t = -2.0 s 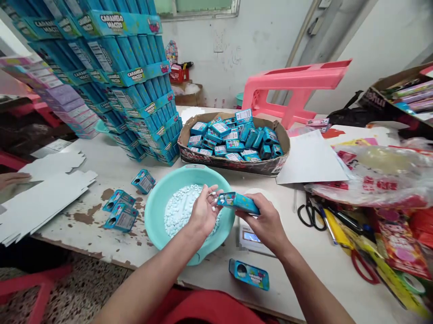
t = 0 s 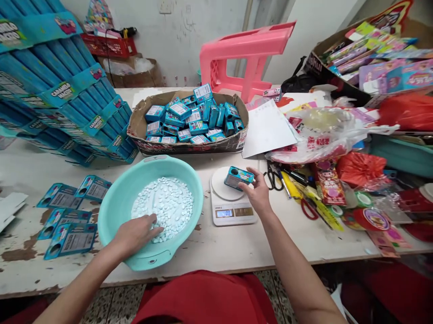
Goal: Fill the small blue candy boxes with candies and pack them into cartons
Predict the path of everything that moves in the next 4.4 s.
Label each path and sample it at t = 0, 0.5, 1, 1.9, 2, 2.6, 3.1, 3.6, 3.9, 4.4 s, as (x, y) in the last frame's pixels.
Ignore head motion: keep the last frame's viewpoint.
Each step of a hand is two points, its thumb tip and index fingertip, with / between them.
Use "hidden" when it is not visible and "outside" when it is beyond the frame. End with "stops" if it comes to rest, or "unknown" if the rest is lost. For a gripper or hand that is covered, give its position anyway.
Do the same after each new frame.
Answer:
small blue candy box: (239, 178) (239, 179) (239, 179) (182, 198) (173, 200) (180, 195) (234, 180) (234, 180) (234, 180) (227, 176)
left hand: (158, 225)/(154, 223) (156, 219)/(153, 218) (154, 225)/(152, 220) (131, 182)/(134, 191) (124, 170)/(130, 185) (125, 174)/(135, 181) (132, 196)/(132, 200) (131, 200)/(131, 204) (131, 203)/(131, 206) (156, 209)/(146, 189)
right hand: (242, 182)/(250, 170) (273, 200)/(274, 195) (260, 192)/(264, 185) (182, 207)/(184, 194) (172, 211)/(174, 198) (183, 203)/(187, 190) (239, 186)/(248, 173) (283, 197)/(285, 192) (272, 192)/(272, 187) (216, 186)/(224, 174)

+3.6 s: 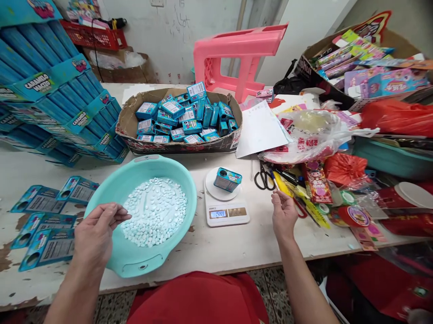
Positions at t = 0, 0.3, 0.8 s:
left hand: (119, 204)/(119, 207) (119, 206)/(119, 209) (147, 213)/(135, 191)
right hand: (275, 196)/(277, 191) (264, 192)/(265, 187) (210, 187)/(217, 174)

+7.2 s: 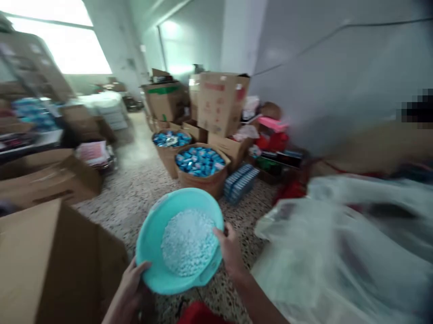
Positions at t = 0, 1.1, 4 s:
turquoise plastic basin: (181, 240) (127, 139) (114, 94)
left hand: (151, 264)/(149, 253) (115, 151)/(115, 152) (102, 99)/(103, 100)
right hand: (212, 229)/(214, 230) (132, 130)/(135, 132) (116, 94)/(117, 95)

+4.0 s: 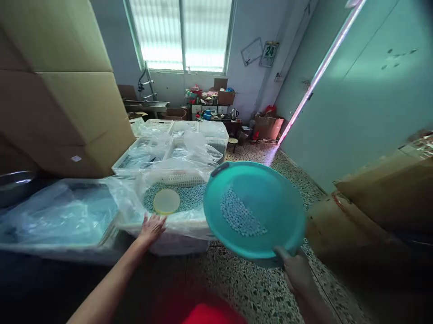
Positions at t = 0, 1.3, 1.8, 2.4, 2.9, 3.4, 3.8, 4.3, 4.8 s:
turquoise plastic basin: (254, 212) (214, 159) (215, 159) (217, 161) (218, 162) (217, 163) (221, 161) (218, 162) (230, 166)
left hand: (164, 228)/(169, 222) (218, 173)/(218, 173) (208, 166)/(207, 163) (211, 172)/(211, 174) (214, 179)/(213, 181) (209, 180)/(207, 180) (193, 174)/(193, 176) (207, 182)/(208, 182) (220, 191)/(222, 187)
right hand: (275, 245)/(276, 234) (216, 173)/(223, 173) (218, 174)/(226, 174) (220, 177)/(227, 177) (221, 178)/(228, 178) (221, 179)/(230, 179) (225, 176)/(230, 176) (223, 177)/(229, 177) (237, 183)/(242, 183)

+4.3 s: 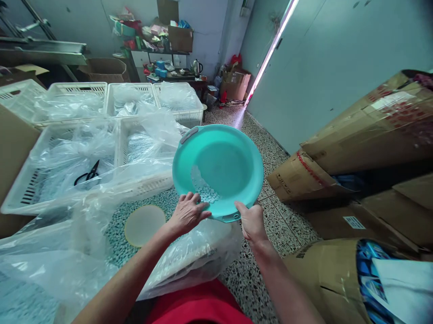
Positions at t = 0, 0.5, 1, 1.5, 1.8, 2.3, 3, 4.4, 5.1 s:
turquoise plastic basin: (218, 172) (238, 174) (326, 185) (315, 241) (322, 271) (321, 231) (333, 231) (330, 211) (274, 205)
left hand: (211, 214)/(209, 206) (237, 226)/(234, 213) (293, 258)/(288, 261) (283, 202)/(275, 188) (290, 226)/(283, 220) (284, 231)/(276, 222) (292, 227)/(280, 221) (288, 217)/(283, 208) (234, 194)/(236, 197)
right hand: (236, 201)/(239, 193) (259, 206)/(260, 199) (348, 224)/(351, 221) (369, 266)/(365, 256) (376, 253)/(370, 243) (382, 273)/(369, 270) (396, 254)/(400, 253) (385, 211)/(394, 206) (319, 196)/(325, 189)

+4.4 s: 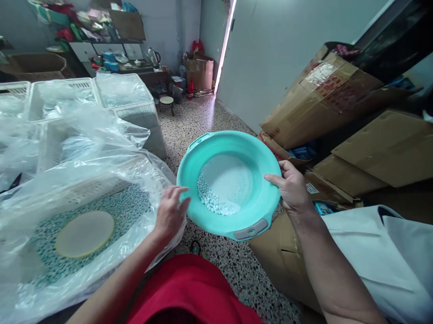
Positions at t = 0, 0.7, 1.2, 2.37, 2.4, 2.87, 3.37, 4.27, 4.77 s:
turquoise plastic basin: (229, 184) (168, 189) (160, 183) (154, 170) (155, 171) (163, 171) (199, 166) (214, 195) (222, 184)
left hand: (192, 198)/(191, 190) (153, 186)/(159, 188) (161, 212)/(160, 205) (161, 200)/(161, 193) (162, 200)/(162, 194) (122, 203)/(125, 205) (131, 194)/(134, 192) (186, 180)/(190, 168) (200, 181)/(202, 180)
right hand: (263, 175)/(273, 169) (197, 172)/(209, 165) (188, 166)/(196, 160) (183, 162)/(190, 157) (184, 162)/(190, 156) (192, 163)/(199, 157) (228, 176)/(234, 174) (225, 227)/(225, 223) (227, 219)/(232, 212)

